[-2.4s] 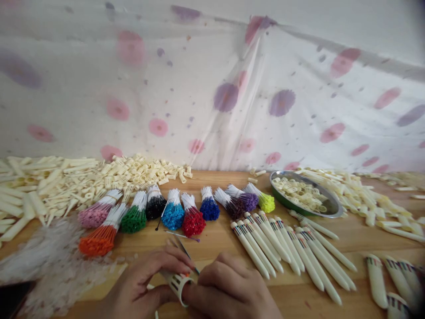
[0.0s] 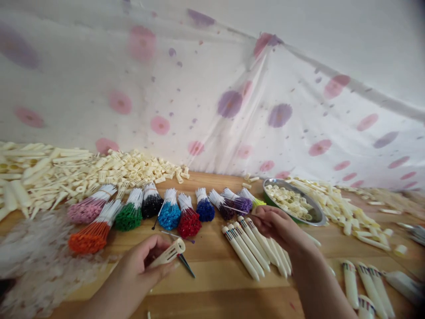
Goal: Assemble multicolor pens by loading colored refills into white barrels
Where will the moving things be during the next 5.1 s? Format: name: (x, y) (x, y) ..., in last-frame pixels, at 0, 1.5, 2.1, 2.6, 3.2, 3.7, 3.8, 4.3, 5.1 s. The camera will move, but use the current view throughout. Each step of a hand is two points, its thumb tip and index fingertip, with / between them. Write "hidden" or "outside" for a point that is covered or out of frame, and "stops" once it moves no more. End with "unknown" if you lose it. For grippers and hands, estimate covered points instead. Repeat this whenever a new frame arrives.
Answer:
white slotted pen barrel: (165, 257) (171, 271) (172, 274) (171, 272) (174, 283) (173, 281) (174, 279) (176, 285) (176, 278)
dark brown-tipped refill: (238, 211) (216, 262) (205, 269) (192, 271) hidden hidden hidden hidden hidden
left hand: (176, 261)/(174, 254) (172, 278)/(186, 261) (174, 283)/(187, 266) (172, 281)/(186, 263) (177, 296)/(188, 280) (178, 291)/(188, 275) (179, 288)/(189, 278) (178, 288)/(190, 280) (178, 283)/(193, 269)
right hand: (252, 218)/(260, 225) (231, 259)/(239, 265) (214, 265)/(224, 273) (204, 257)/(206, 276) (206, 275)/(190, 278) (207, 276)/(192, 275) (208, 276)/(192, 277) (207, 272)/(194, 277) (195, 270)/(194, 281)

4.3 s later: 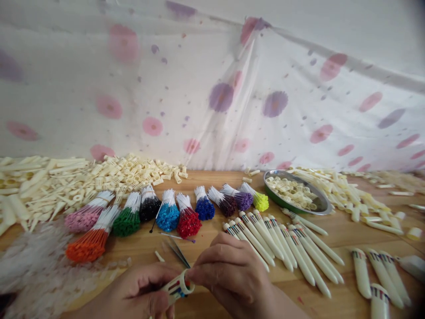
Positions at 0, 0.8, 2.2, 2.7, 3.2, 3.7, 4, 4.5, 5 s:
white slotted pen barrel: (173, 289) (174, 282) (167, 273) (160, 263) (160, 259) (160, 259) (162, 260) (160, 260) (162, 263)
purple-tipped refill: hidden hidden hidden hidden hidden hidden (245, 196) (203, 243) (199, 247)
left hand: (174, 293)/(189, 283) (176, 287)/(192, 271) (164, 277)/(174, 264) (165, 264)/(165, 262) (164, 261)/(161, 257) (164, 263)/(163, 260) (167, 262)/(165, 261) (164, 261)/(164, 261) (165, 266)/(169, 262)
right hand: (200, 276)/(187, 281) (191, 273)/(189, 285) (188, 282)/(185, 275) (243, 193)/(243, 198) (240, 193)/(241, 191) (245, 198)/(246, 198) (250, 193)/(248, 194) (227, 227)/(226, 240) (217, 235)/(219, 249)

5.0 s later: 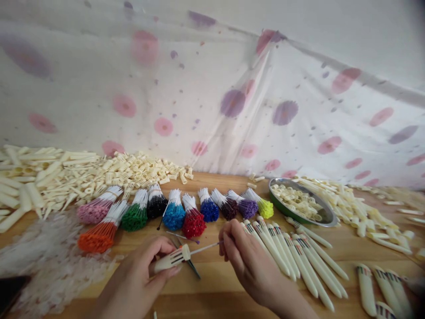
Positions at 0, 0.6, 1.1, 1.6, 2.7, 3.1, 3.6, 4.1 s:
white slotted pen barrel: (170, 260) (175, 269) (175, 272) (178, 276) (175, 269) (177, 271) (173, 265) (165, 257)
purple-tipped refill: (207, 247) (195, 264) (200, 263) (199, 269) hidden hidden hidden hidden
left hand: (172, 263)/(176, 259) (174, 276)/(185, 266) (178, 281)/(188, 269) (183, 285)/(190, 275) (170, 271)/(183, 262) (169, 272)/(182, 259) (161, 266)/(173, 261) (164, 257)/(165, 254)
right hand: (225, 237)/(227, 250) (200, 263)/(200, 272) (217, 263)/(204, 260) (212, 266)/(200, 273) (195, 270)/(186, 275) (198, 284)/(192, 277) (197, 272)/(195, 267) (271, 198)/(271, 200)

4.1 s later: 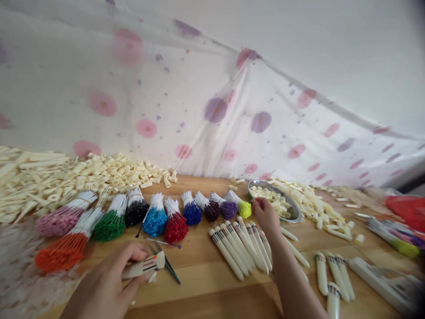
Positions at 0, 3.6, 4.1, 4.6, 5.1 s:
white slotted pen barrel: (143, 267) hidden hidden hidden (188, 225)
yellow-tipped refill: hidden hidden hidden (250, 209) (216, 220)
right hand: (249, 199)/(249, 201) (241, 205)/(241, 201) (238, 207)/(238, 203) (250, 209)/(251, 211) (228, 232)/(221, 226)

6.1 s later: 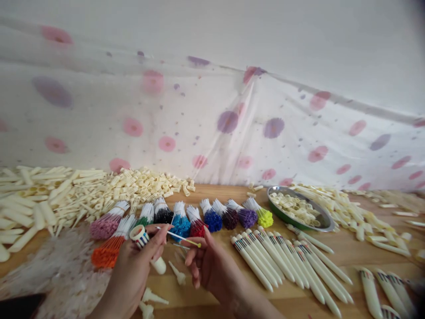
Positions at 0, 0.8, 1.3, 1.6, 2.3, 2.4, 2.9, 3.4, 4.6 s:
white slotted pen barrel: (147, 248) (172, 246) (178, 251) (178, 252) (179, 257) (179, 257) (181, 258) (179, 254) (178, 256)
yellow-tipped refill: (181, 237) (209, 227) (202, 239) (202, 240) (197, 254) (197, 253) (196, 254) (192, 249) (192, 252)
left hand: (169, 226)/(165, 235) (182, 247)/(179, 245) (182, 252)/(181, 251) (182, 255)/(182, 255) (181, 260)/(186, 256) (179, 260)/(186, 256) (181, 261)/(187, 257) (173, 256)/(181, 252) (176, 260)/(182, 255)
right hand: (206, 228)/(183, 244) (230, 216)/(227, 221) (217, 230)/(212, 239) (217, 232)/(211, 239) (196, 257)/(192, 258) (197, 257)/(192, 260) (197, 249)/(195, 260) (195, 250)/(185, 255) (196, 255)/(188, 258)

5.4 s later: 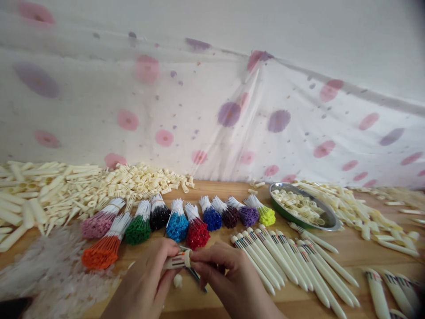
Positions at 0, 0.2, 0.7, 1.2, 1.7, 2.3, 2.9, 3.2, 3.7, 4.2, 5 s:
white slotted pen barrel: (173, 261) (174, 261) (172, 263) (171, 262) (171, 266) (163, 245) (113, 267) outside outside outside outside
cream plastic plunger with stem: (177, 280) (177, 280) (177, 280) (177, 280) (177, 280) (177, 280) (177, 280) (171, 276) outside outside outside
left hand: (168, 265)/(179, 257) (171, 265)/(180, 259) (165, 267)/(180, 255) (161, 271)/(180, 255) (162, 268)/(181, 259) (170, 244)/(164, 245) (131, 261)/(121, 261) (119, 313)/(114, 315) (130, 313)/(121, 315) outside outside
right hand: (190, 261)/(182, 267) (192, 261)/(184, 266) (198, 261)/(188, 275) (185, 275)/(179, 278) (183, 276)/(192, 280) (195, 244)/(194, 247) (181, 267)/(187, 280) (180, 279)/(177, 280) outside outside outside

